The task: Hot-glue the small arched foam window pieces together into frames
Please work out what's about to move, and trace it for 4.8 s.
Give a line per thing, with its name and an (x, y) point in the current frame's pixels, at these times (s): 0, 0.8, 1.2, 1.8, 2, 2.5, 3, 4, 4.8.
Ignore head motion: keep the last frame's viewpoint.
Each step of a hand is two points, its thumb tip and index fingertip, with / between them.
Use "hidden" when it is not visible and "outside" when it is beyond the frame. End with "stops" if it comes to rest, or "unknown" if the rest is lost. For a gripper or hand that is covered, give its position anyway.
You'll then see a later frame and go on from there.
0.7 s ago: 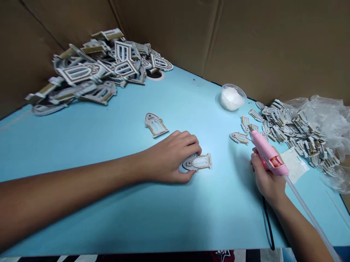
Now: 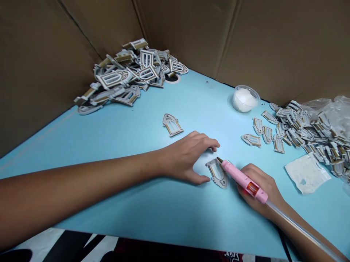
pink hot glue gun: (244, 181) (275, 163) (274, 159) (266, 169) (262, 179) (247, 179) (246, 180) (245, 178) (267, 162)
small arched foam window piece: (217, 172) (217, 172) (221, 176) (213, 163) (213, 164) (213, 161) (212, 163) (213, 160) (213, 156)
left hand: (208, 179)/(217, 151) (214, 178)/(218, 149) (217, 204)/(232, 184) (207, 179)/(225, 144) (207, 182)/(226, 145) (207, 181)/(225, 140) (208, 182)/(225, 149) (209, 179)/(221, 149) (206, 169)/(222, 145)
right hand: (239, 181)/(239, 185) (259, 163)/(261, 165) (259, 159)/(260, 162) (254, 167)/(253, 171) (251, 176)/(247, 178) (243, 178)/(238, 180) (241, 180)/(241, 184) (241, 180)/(235, 177) (255, 165)/(254, 165)

